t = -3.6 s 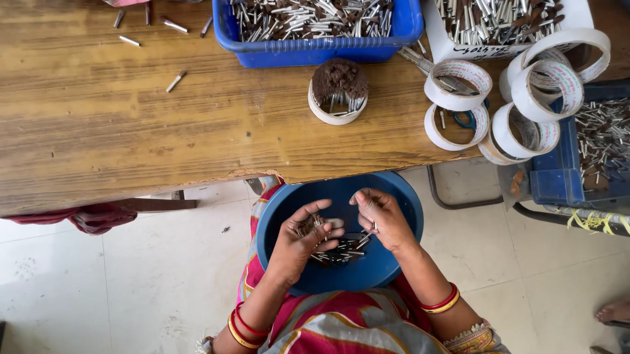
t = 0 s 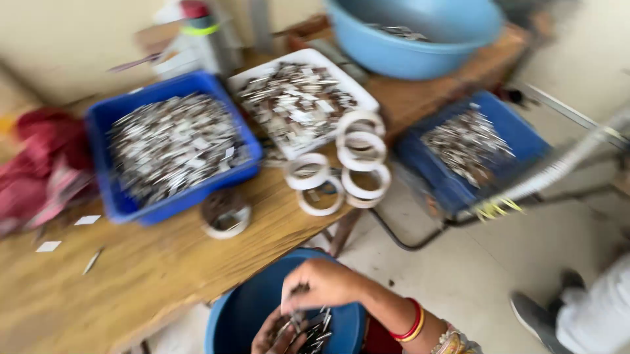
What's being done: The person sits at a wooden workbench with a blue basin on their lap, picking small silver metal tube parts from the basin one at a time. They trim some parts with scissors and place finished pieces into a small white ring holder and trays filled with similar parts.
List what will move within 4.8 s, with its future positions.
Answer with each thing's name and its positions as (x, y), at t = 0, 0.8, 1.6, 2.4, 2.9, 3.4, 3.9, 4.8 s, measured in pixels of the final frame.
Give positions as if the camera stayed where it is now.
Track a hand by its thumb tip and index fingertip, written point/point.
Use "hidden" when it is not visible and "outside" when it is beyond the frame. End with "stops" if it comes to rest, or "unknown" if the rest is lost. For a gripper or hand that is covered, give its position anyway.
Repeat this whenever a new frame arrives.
first bunch of silver tube parts: (293, 321) (262, 347) (265, 348) (267, 349) (272, 341) (273, 338) (267, 341) outside
left hand: (297, 345)/(295, 323) (275, 345)/(257, 306) (279, 341)/(264, 303) (260, 339)/(256, 327) (280, 330)/(271, 302) (284, 336)/(265, 301) (282, 339)/(263, 302) (263, 342)/(264, 323)
right hand: (288, 311)/(286, 310) (282, 309)/(283, 315) (277, 320)/(279, 324) (101, 220)/(87, 171) (274, 334)/(263, 312) (292, 311)/(286, 312) (292, 305)/(288, 312) (131, 234)/(120, 219)

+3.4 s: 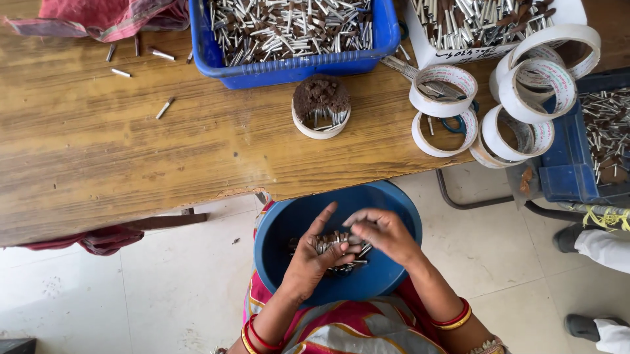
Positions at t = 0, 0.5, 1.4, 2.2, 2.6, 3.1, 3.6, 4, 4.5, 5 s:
first bunch of silver tube parts: (331, 242) (326, 242) (307, 253) (334, 246) (322, 246) (330, 245) (332, 245) (329, 243) (331, 243) (345, 215)
left hand: (345, 246)/(333, 206) (344, 248)/(332, 206) (317, 240)/(320, 224) (346, 253)/(334, 208) (339, 244)/(330, 210) (343, 250)/(333, 211) (343, 249)/(327, 205) (341, 241)/(327, 204) (340, 242)/(334, 211) (302, 233)/(319, 212)
right hand: (356, 228)/(348, 226) (356, 223)/(349, 227) (310, 59)/(312, 31) (353, 223)/(345, 227) (343, 234)/(341, 237) (346, 238)/(338, 230) (357, 216)/(355, 224) (349, 226)/(346, 228) (357, 224)/(343, 219) (349, 200)/(337, 209)

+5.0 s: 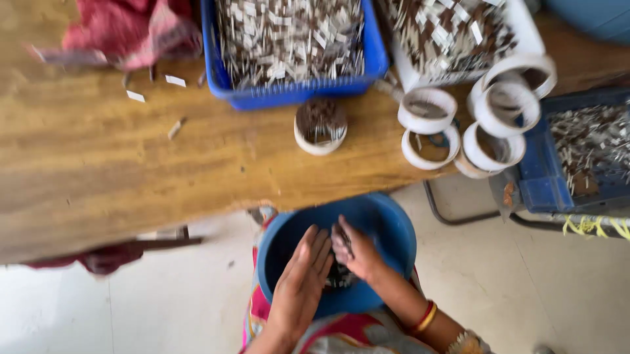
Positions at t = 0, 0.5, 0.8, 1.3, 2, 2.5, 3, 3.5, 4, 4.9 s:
first bunch of silver tube parts: (343, 239) (332, 28) hidden hidden hidden hidden hidden hidden hidden hidden
second bunch of silver tube parts: hidden hidden hidden hidden (329, 130) (340, 250) (337, 261) (334, 259) stops
left hand: (304, 252)/(319, 234) (281, 226)/(277, 200) (305, 110)/(305, 96) (298, 141)/(281, 122) (294, 164)/(287, 144) (362, 278)/(354, 201) (352, 266)/(324, 225) (352, 275)/(321, 227) (325, 242)/(329, 232) (334, 250)/(335, 245)
right hand: (347, 225)/(335, 233) (317, 39)/(329, 23) (321, 129)/(334, 131) (309, 145)/(321, 131) (312, 137)/(326, 137) (326, 262)/(334, 252) (418, 312)/(367, 343) (350, 272)/(333, 272) (344, 254)/(347, 242) (344, 253)/(345, 253)

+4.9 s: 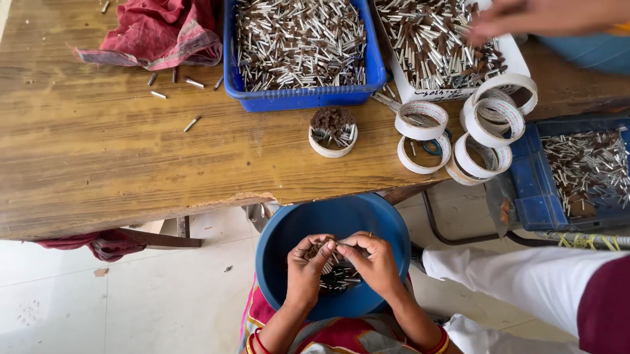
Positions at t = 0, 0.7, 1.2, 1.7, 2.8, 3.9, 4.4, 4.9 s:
second bunch of silver tube parts: (327, 256) (321, 252) (323, 255) (324, 258) (323, 250) (318, 250) (312, 255) (309, 247)
small green-handled scissors: hidden hidden hidden hidden hidden hidden (354, 271) (366, 251)
pair of silver tube parts: hidden hidden (217, 150) (155, 120) stops
left hand: (331, 244)/(332, 240) (317, 238)/(324, 237) unknown
right hand: (340, 247)/(341, 248) (338, 239)/(333, 242) (345, 53)/(343, 55) (322, 248)/(315, 223) (348, 234)/(344, 232) (342, 243)/(339, 240) (338, 294)/(335, 277) (383, 274)/(374, 245)

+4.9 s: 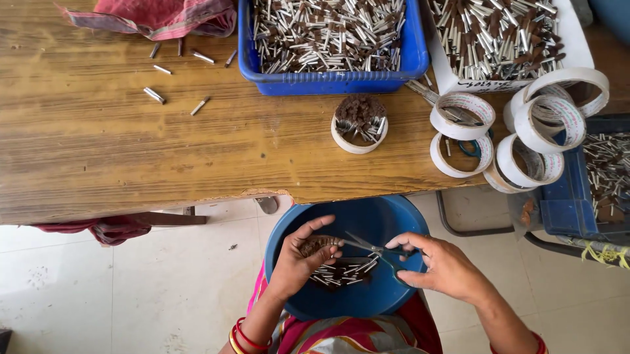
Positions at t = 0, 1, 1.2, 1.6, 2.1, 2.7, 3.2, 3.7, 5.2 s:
second bunch of silver tube parts: (319, 245) (333, 249) (333, 252) (330, 251) (328, 249) (320, 248) (331, 251) (330, 249) (327, 247)
brown-tipped silver tube part: hidden hidden hidden (356, 245) (349, 240) (249, 146) (183, 57) stops
left hand: (332, 248)/(333, 220) (346, 255)/(340, 217) (349, 257)/(344, 220) (347, 254)/(341, 220) (343, 250)/(341, 222) (331, 244)/(328, 221) (346, 255)/(337, 215) stops
right hand: (398, 279)/(389, 246) (363, 249)/(359, 242) (372, 232)/(365, 237) (360, 238)/(354, 235) (358, 234)/(350, 233) (327, 195)/(319, 189) (364, 234)/(359, 238) (363, 231)/(359, 237) (354, 231)/(349, 228)

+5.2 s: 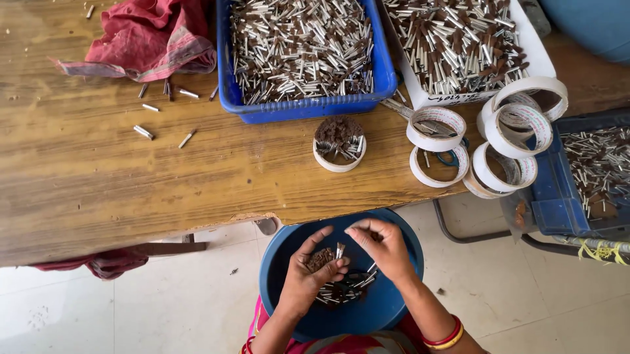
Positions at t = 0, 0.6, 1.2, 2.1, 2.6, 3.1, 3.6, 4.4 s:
second bunch of silver tube parts: (322, 259) (324, 256) (320, 254) (322, 257) (325, 261) (322, 257) (333, 263) (357, 254)
left hand: (339, 263)/(331, 229) (339, 260)/(333, 227) (336, 257)/(330, 227) (337, 261)/(329, 223) (340, 263)/(334, 228) (331, 257)/(329, 233) (350, 268)/(342, 230) (361, 279)/(371, 266)
right hand: (346, 241)/(342, 238) (352, 239)/(349, 243) (350, 232)/(346, 231) (347, 241)/(345, 247) (338, 248)/(335, 251) (375, 235)/(365, 246) (354, 254)/(347, 251) (352, 230)/(347, 240)

